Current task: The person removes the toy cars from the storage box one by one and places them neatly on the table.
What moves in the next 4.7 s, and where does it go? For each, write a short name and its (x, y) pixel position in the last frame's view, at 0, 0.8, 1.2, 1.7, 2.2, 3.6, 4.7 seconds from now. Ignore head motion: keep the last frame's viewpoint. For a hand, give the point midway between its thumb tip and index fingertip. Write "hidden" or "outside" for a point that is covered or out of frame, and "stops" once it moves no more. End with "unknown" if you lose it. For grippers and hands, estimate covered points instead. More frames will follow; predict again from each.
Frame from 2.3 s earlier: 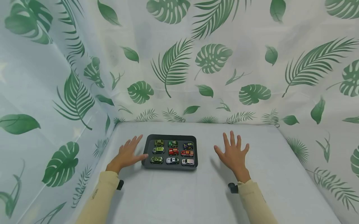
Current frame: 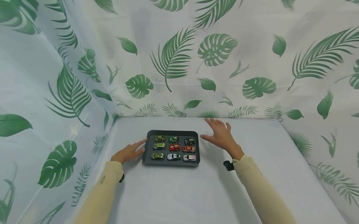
olive green toy car: (160, 139) (160, 139) (160, 139) (160, 139) (159, 138) (164, 131) (203, 129)
right hand: (209, 127) (179, 129) (167, 131) (163, 133) (162, 135) (167, 129) (207, 129)

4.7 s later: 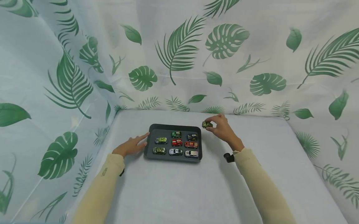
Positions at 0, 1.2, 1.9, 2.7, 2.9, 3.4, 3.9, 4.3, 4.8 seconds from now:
olive green toy car: (207, 125) (212, 137) stops
right hand: (211, 125) (216, 138) (216, 138) (218, 121) (216, 118) (205, 113) (187, 112) (174, 119) (166, 127)

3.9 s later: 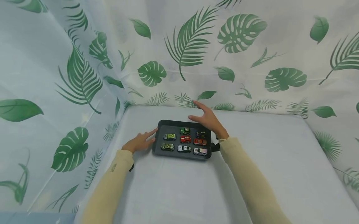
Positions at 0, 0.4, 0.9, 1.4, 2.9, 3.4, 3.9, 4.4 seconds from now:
lime green and silver toy car: (169, 136) (169, 136) (169, 136) (169, 136) (170, 136) (171, 135) (177, 130) (187, 128)
right hand: (196, 109) (183, 116) (175, 124) (174, 131) (175, 135) (176, 133) (182, 131) (192, 129)

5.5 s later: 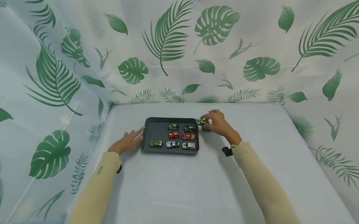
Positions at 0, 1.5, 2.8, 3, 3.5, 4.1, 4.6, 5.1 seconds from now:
lime green and silver toy car: (203, 122) (209, 136) stops
right hand: (208, 123) (216, 137) (217, 123) (214, 120) (200, 113) (183, 111) (168, 115) (159, 124)

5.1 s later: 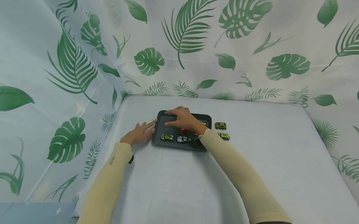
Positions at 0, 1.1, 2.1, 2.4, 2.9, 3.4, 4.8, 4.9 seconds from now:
green and black patterned toy car: (167, 138) (165, 137) (166, 136) (166, 136) (173, 132) (186, 129) (226, 136) (226, 138)
right hand: (171, 119) (168, 134) (169, 137) (170, 136) (176, 132) (189, 129) (229, 137) (229, 139)

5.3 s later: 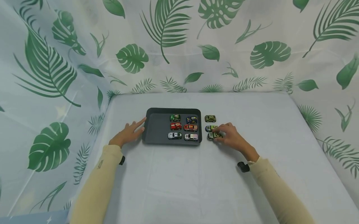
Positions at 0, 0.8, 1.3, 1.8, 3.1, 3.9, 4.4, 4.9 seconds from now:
right hand: (219, 136) (218, 138) (218, 137) (219, 124) (190, 98) (177, 106) (176, 113) (178, 116)

